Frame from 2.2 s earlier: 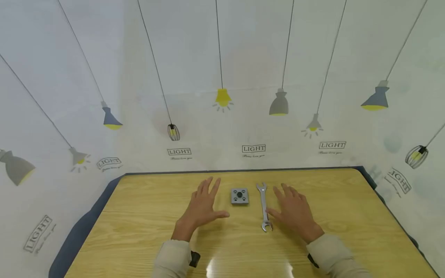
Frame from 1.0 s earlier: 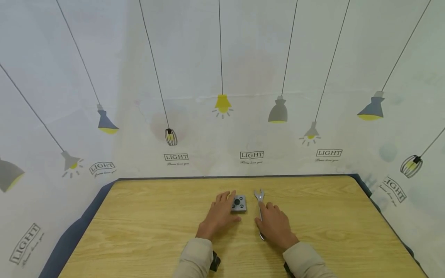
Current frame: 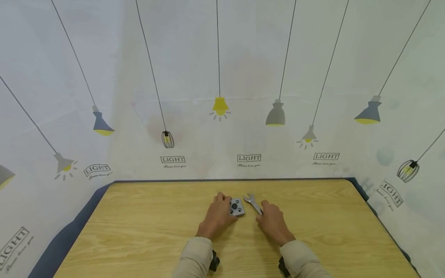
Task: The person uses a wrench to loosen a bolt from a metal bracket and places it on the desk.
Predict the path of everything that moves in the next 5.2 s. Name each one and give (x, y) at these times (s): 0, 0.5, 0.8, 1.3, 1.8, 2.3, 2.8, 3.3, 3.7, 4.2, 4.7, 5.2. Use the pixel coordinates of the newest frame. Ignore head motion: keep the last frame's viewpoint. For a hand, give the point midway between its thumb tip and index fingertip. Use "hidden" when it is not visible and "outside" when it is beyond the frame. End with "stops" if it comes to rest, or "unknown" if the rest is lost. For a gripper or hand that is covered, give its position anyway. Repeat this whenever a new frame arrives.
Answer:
gray square metal bracket: (236, 208) (236, 204) (234, 201) (231, 196) (230, 195) (229, 192) (230, 194) (231, 196) (233, 198) (228, 190) (231, 190) (232, 195)
silver open-ended wrench: (262, 215) (265, 209) (265, 206) (260, 207) (256, 207) (254, 208) (256, 209) (258, 206) (260, 204) (255, 205) (252, 209) (257, 206)
black hex bolt: (234, 206) (235, 203) (233, 199) (231, 194) (231, 193) (230, 191) (232, 193) (233, 196) (235, 197) (229, 188) (232, 190) (234, 195)
left hand: (235, 204) (235, 201) (234, 198) (231, 192) (228, 188) (230, 187) (234, 191) (235, 193) (236, 195) (231, 186) (232, 187) (235, 193)
right hand: (259, 207) (259, 199) (260, 199) (253, 201) (249, 202) (248, 203) (247, 204) (250, 201) (251, 199) (248, 200) (245, 203) (249, 202)

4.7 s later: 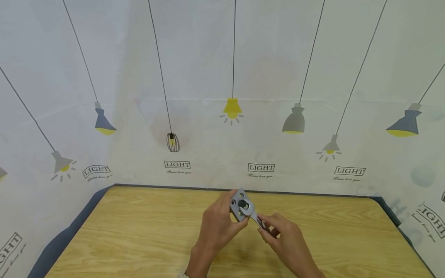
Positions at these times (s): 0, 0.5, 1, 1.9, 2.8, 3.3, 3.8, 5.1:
silver open-ended wrench: (265, 228) (271, 225) (271, 225) (269, 231) (265, 231) (262, 233) (270, 227) (306, 233)
right hand: (256, 220) (261, 218) (261, 217) (258, 220) (256, 219) (254, 221) (259, 218) (298, 212)

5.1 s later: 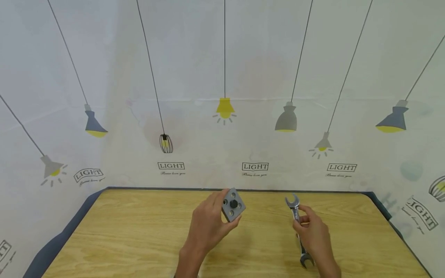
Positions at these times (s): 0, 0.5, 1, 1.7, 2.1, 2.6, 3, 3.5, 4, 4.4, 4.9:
gray square metal bracket: (233, 205) (233, 205) (233, 206) (234, 209) (236, 209) (242, 213) (247, 219) stops
black hex bolt: (234, 204) (233, 204) (233, 205) (235, 207) (238, 208) (244, 212) (251, 218) stops
left hand: (235, 200) (234, 200) (234, 201) (234, 204) (236, 205) (243, 211) (249, 215) (248, 215) (247, 215) (247, 216) (249, 218)
right hand: (292, 210) (293, 216) (294, 215) (297, 217) (282, 205) (253, 209) (248, 213) (247, 214) (247, 214) (249, 211) (247, 216)

